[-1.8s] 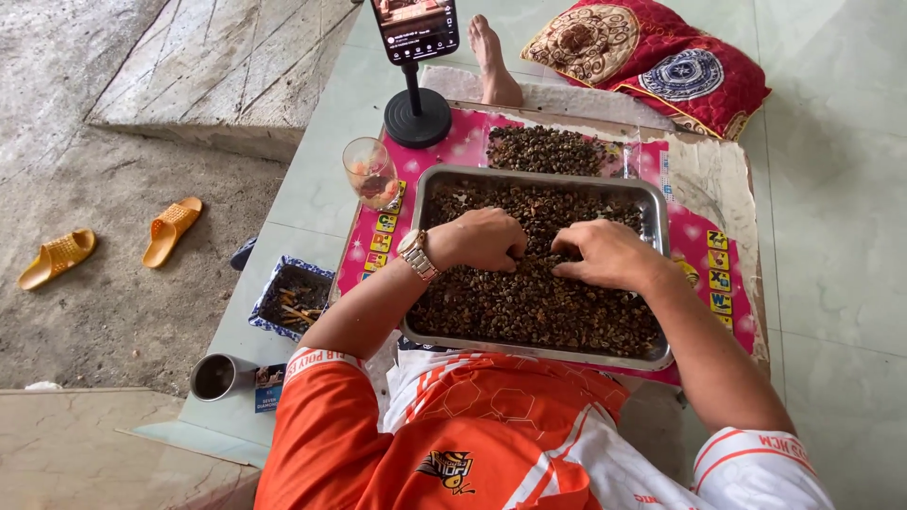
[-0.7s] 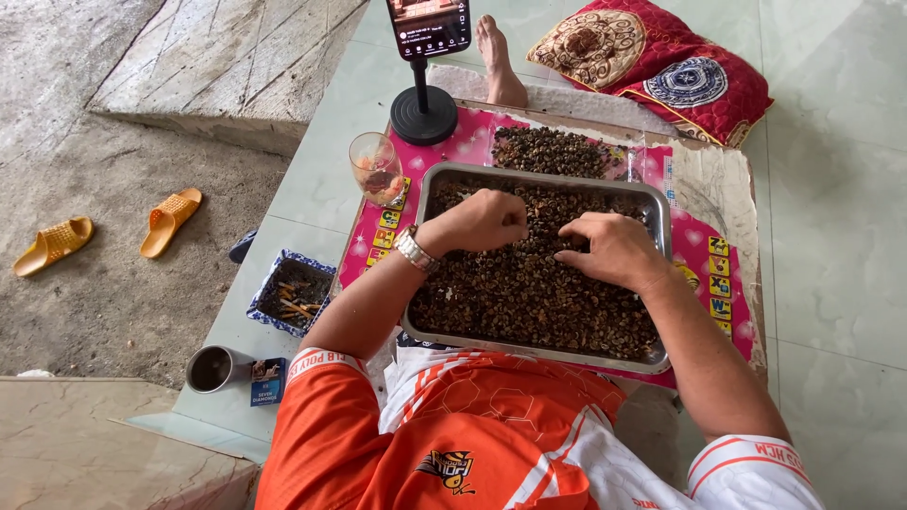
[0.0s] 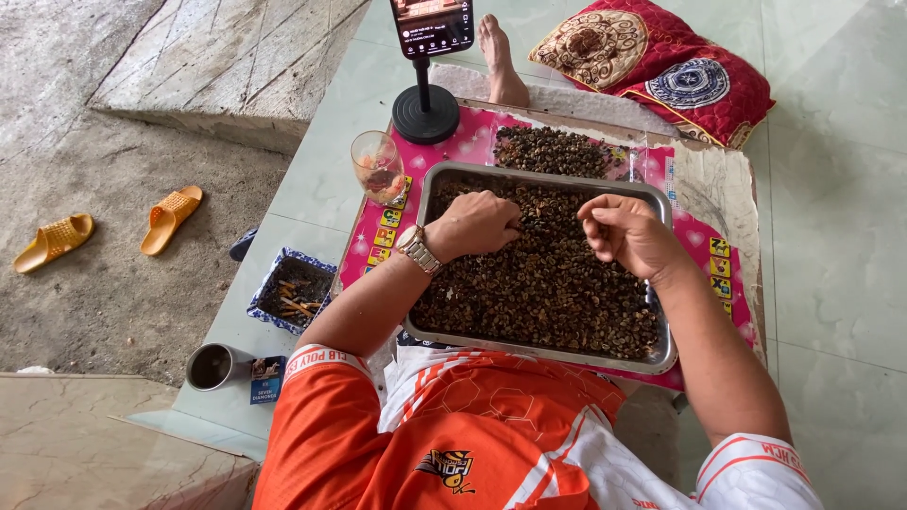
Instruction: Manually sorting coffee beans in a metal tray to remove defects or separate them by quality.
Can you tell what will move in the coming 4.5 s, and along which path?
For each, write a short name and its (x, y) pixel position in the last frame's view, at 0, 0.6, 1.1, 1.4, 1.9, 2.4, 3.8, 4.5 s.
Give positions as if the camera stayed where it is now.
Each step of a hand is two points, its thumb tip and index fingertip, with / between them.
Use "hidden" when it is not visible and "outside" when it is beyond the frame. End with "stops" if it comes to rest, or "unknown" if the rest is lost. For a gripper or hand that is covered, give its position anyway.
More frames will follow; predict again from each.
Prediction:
small bunch of dark coffee beans: (515, 221) (516, 223) (512, 231) (528, 211) (508, 246) (525, 227) hidden hidden
small bunch of dark coffee beans: (601, 231) (566, 250) (598, 233) (584, 244) (562, 260) (596, 239) hidden hidden
left hand: (513, 233)/(501, 230) (524, 241)/(525, 230) (521, 242)/(510, 242) (507, 214)/(523, 213) (514, 259)/(507, 257) (518, 239)/(516, 243) (561, 103)/(575, 93) (472, 283)/(480, 266)
right hand: (596, 210)/(585, 212) (560, 256)/(563, 255) (594, 229)/(584, 237) (568, 239)/(568, 237) (553, 270)/(556, 267) (591, 226)/(589, 234) (600, 94)/(577, 109) (573, 246)/(577, 231)

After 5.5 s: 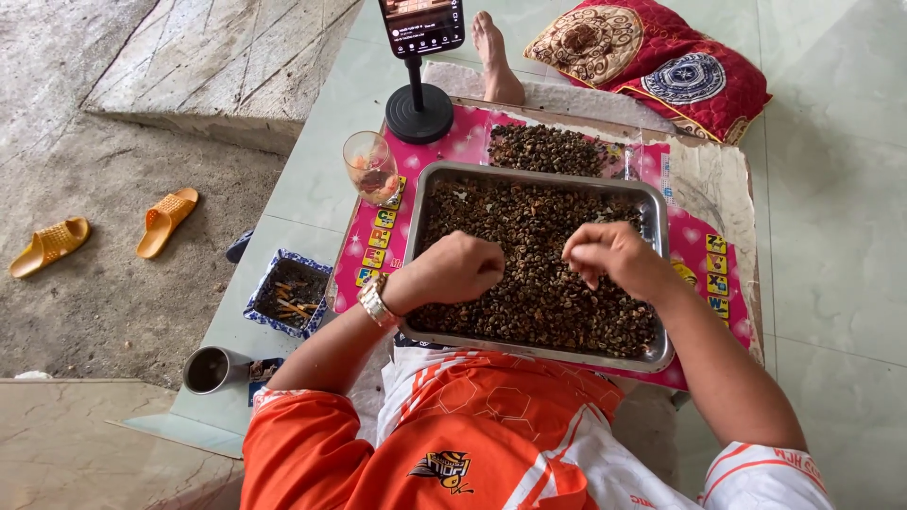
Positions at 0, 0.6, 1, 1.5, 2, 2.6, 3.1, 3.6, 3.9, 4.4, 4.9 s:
left hand: (499, 278)/(495, 276) (499, 286)/(498, 276) (519, 261)/(512, 264) (506, 208)/(508, 223) (569, 71)/(589, 103) (388, 17)/outside outside (399, 19)/(397, 6) (403, 26)/(407, 4) outside/(396, 15) (400, 19)/(402, 8)
right hand: (579, 252)/(568, 261) (552, 295)/(550, 286) (562, 259)/(565, 270) (593, 210)/(587, 232) (610, 81)/(563, 93) (567, 268)/(568, 246) (563, 273)/(563, 254) (560, 293)/(562, 259) (563, 283)/(562, 272) (563, 278)/(563, 270) (563, 277)/(563, 264)

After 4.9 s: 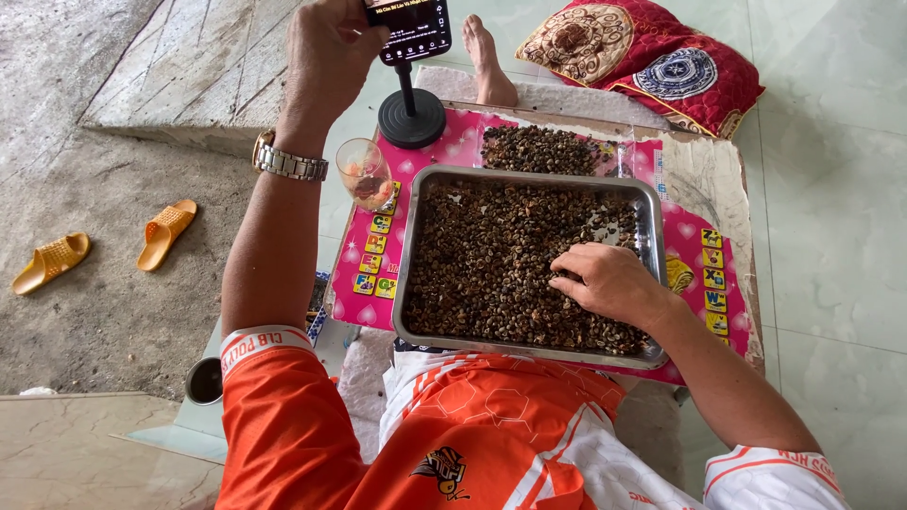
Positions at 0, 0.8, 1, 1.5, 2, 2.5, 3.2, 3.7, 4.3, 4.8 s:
left hand: (382, 34)/(383, 23) (389, 45)/(386, 18) outside/(378, 15) (376, 23)/(381, 18) outside/(376, 15) (365, 10)/(374, 8) (338, 3)/(370, 27) (377, 35)/(376, 23) (382, 43)/(379, 28) (462, 169)/(459, 166)
right hand: (558, 281)/(558, 268) (556, 294)/(555, 271) (557, 290)/(555, 271) (552, 295)/(556, 260) (552, 295)/(552, 269) (557, 288)/(556, 280) (555, 279)/(554, 254) (555, 282)/(556, 275) (552, 302)/(555, 270) (556, 254)/(556, 256)

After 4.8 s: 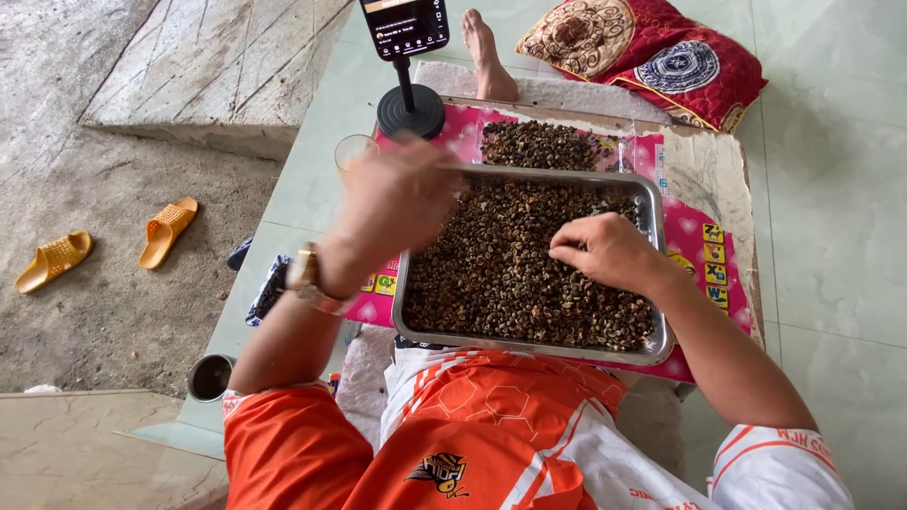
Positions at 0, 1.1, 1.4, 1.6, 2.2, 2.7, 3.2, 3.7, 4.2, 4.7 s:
left hand: (456, 163)/(453, 160) (510, 245)/(513, 232) (506, 249)/(506, 243) (503, 199)/(504, 211) (511, 238)/(503, 238) (509, 241)/(513, 224) (517, 235)/(517, 235) (476, 201)/(493, 205) (505, 258)/(505, 249) (513, 275)/(508, 261)
right hand: (553, 247)/(553, 249) (548, 259)/(549, 240) (554, 255)/(554, 254) (551, 259)/(554, 248) (547, 269)/(549, 262) (561, 214)/(563, 225) (546, 264)/(546, 258) (582, 209)/(577, 219) (547, 268)/(547, 261) (543, 273)/(546, 269)

